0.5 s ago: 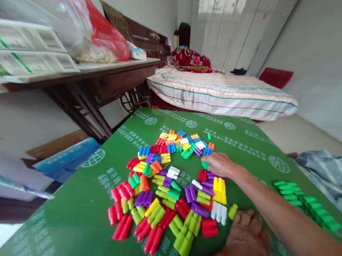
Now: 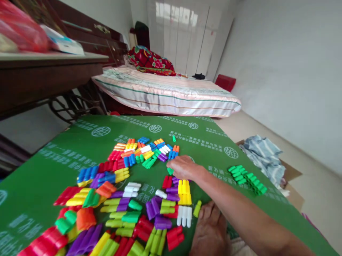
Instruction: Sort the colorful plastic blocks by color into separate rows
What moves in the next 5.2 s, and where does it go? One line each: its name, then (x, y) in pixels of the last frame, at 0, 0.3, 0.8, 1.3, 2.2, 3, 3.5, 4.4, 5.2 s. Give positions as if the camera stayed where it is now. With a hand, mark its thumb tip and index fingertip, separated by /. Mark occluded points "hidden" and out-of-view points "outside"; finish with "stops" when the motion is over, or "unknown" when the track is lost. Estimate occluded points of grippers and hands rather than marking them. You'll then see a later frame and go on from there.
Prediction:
green multi-peg plastic block: (170, 171) (176, 168) (181, 168) (194, 155) (199, 158) stops
left hand: (231, 234)/(229, 207) (231, 235)/(225, 217) (231, 234)/(224, 218) (229, 237)/(223, 221) unknown
right hand: (176, 172)/(171, 171) (181, 168)/(174, 166) (188, 169)/(180, 167) (196, 158)/(192, 153) (179, 143)/(174, 142) (251, 167)/(245, 169) (252, 168)/(246, 171) (240, 165)/(236, 168) (201, 162)/(197, 157)

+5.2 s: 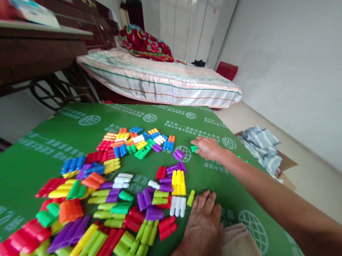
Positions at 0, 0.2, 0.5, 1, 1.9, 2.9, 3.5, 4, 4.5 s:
green multi-peg plastic block: (194, 149) (193, 149) (223, 145) (237, 156) (232, 159) stops
beige towel: (238, 241) (238, 241) (238, 241) (238, 241) (238, 241) (238, 241) outside outside hidden
left hand: (225, 224)/(220, 209) (223, 222)/(220, 208) (223, 222)/(221, 209) (220, 222)/(221, 209) (220, 222)/(221, 209) (221, 220)/(222, 209) (219, 221)/(221, 209) (219, 231)/(218, 219) outside
right hand: (196, 153)/(192, 147) (195, 153)/(190, 149) (224, 151)/(218, 146) (241, 160)/(232, 156) (239, 159)/(235, 156) (270, 173)/(266, 175) (237, 240)/(231, 244) (225, 253)/outside outside

